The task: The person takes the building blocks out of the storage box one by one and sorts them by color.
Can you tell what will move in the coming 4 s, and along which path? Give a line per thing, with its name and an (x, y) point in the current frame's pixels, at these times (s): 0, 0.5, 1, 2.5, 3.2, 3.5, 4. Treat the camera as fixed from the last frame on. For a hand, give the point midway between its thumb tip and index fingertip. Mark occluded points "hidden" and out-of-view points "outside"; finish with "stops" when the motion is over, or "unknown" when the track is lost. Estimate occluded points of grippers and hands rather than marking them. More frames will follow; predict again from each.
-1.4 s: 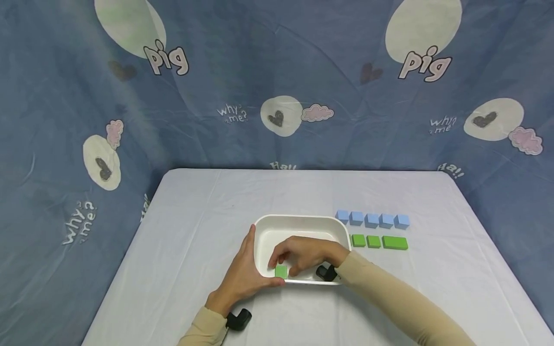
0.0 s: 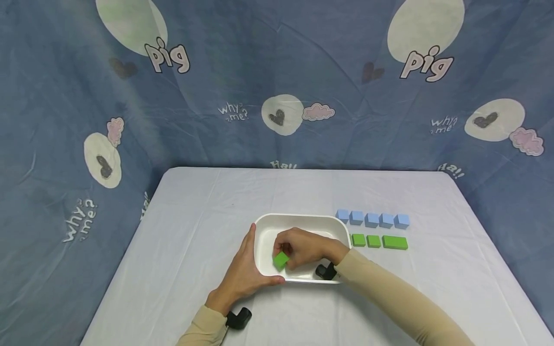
small green square block: (280, 259) (282, 248) (294, 239) (356, 217) (406, 214) (420, 216) (425, 226)
right hand: (276, 258) (278, 247) (289, 239) (348, 219) (396, 216) (409, 217) (415, 227)

